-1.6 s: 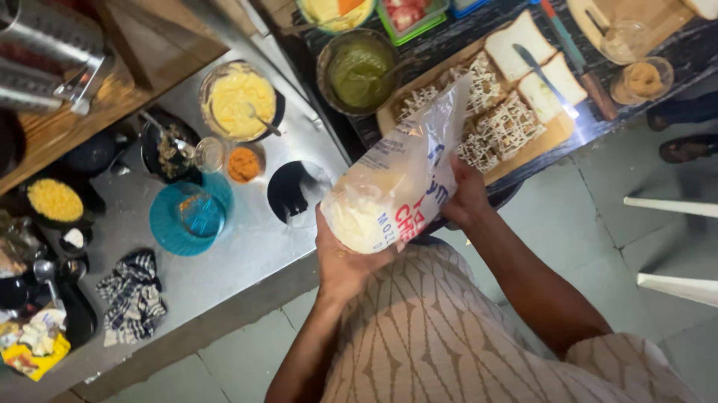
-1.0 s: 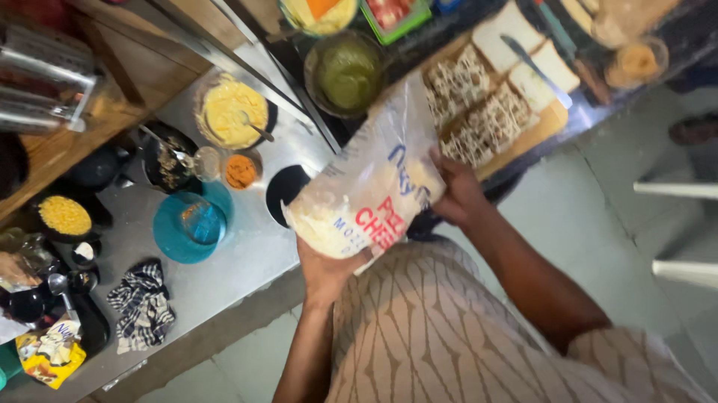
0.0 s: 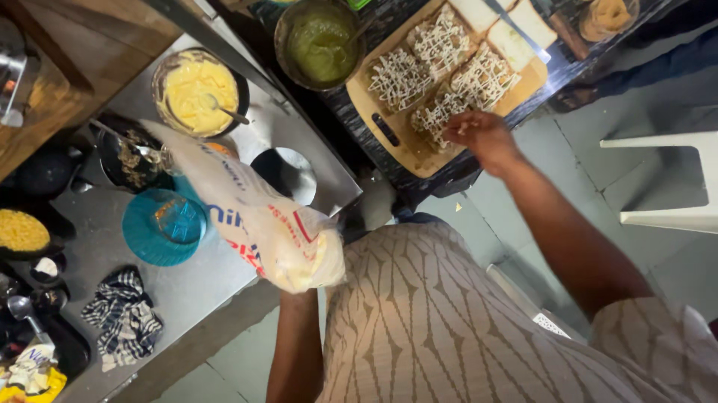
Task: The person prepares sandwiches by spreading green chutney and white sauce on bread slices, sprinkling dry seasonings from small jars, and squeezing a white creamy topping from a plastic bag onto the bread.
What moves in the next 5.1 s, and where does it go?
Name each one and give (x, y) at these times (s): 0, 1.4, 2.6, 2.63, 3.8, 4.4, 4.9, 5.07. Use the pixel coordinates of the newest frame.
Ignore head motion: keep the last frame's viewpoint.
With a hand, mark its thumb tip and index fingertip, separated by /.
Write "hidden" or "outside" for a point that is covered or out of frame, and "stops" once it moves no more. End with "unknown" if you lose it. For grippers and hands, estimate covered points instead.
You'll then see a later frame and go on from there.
plastic bag of Milky Mist pizza cheese: (252, 218) (218, 266) (326, 183) (339, 176) (344, 165) (252, 220) (245, 243) (241, 246)
left hand: (277, 256)/(280, 203) (283, 290)/(276, 231) (329, 259)/(305, 215) (339, 254)/(313, 212) (331, 235)/(315, 197) (278, 270)/(290, 208) (282, 291)/(294, 229) (282, 296)/(292, 232)
right hand: (456, 132)/(451, 125) (471, 94)/(457, 87) (450, 108)/(443, 96) (449, 105)/(442, 96) (439, 132)/(417, 132) (505, 75)/(501, 73) (504, 66)/(502, 69) (504, 62)/(503, 65)

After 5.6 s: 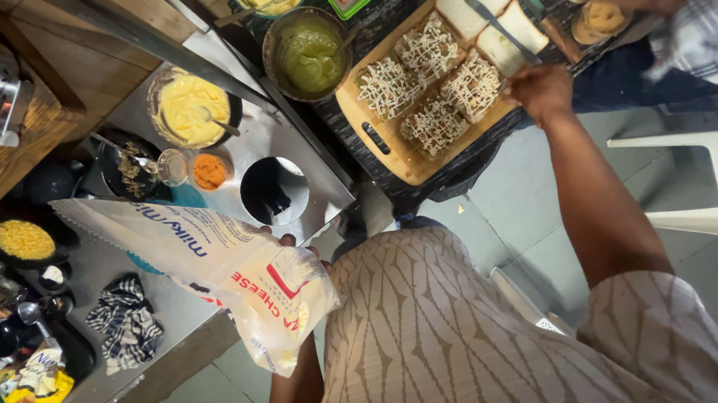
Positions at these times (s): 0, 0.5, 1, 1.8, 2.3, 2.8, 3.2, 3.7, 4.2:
plastic bag of Milky Mist pizza cheese: (219, 263) (218, 264) (300, 207) (365, 184) (325, 191) (243, 251) (221, 286) (215, 332) (206, 335)
left hand: (267, 309)/(277, 246) (271, 312)/(277, 247) (307, 281)/(296, 227) (370, 252)/(335, 211) (328, 265)/(303, 227) (272, 287)/(275, 239) (254, 300)/(262, 252) (253, 319)/(262, 277) (244, 313)/(253, 280)
right hand: (512, 82)/(506, 84) (488, 111)/(490, 102) (477, 107)/(468, 90) (427, 143)/(405, 145) (405, 148)/(383, 151) (459, 67)/(457, 53) (465, 35)/(463, 34) (429, 15)/(419, 19) (437, 33)/(422, 30)

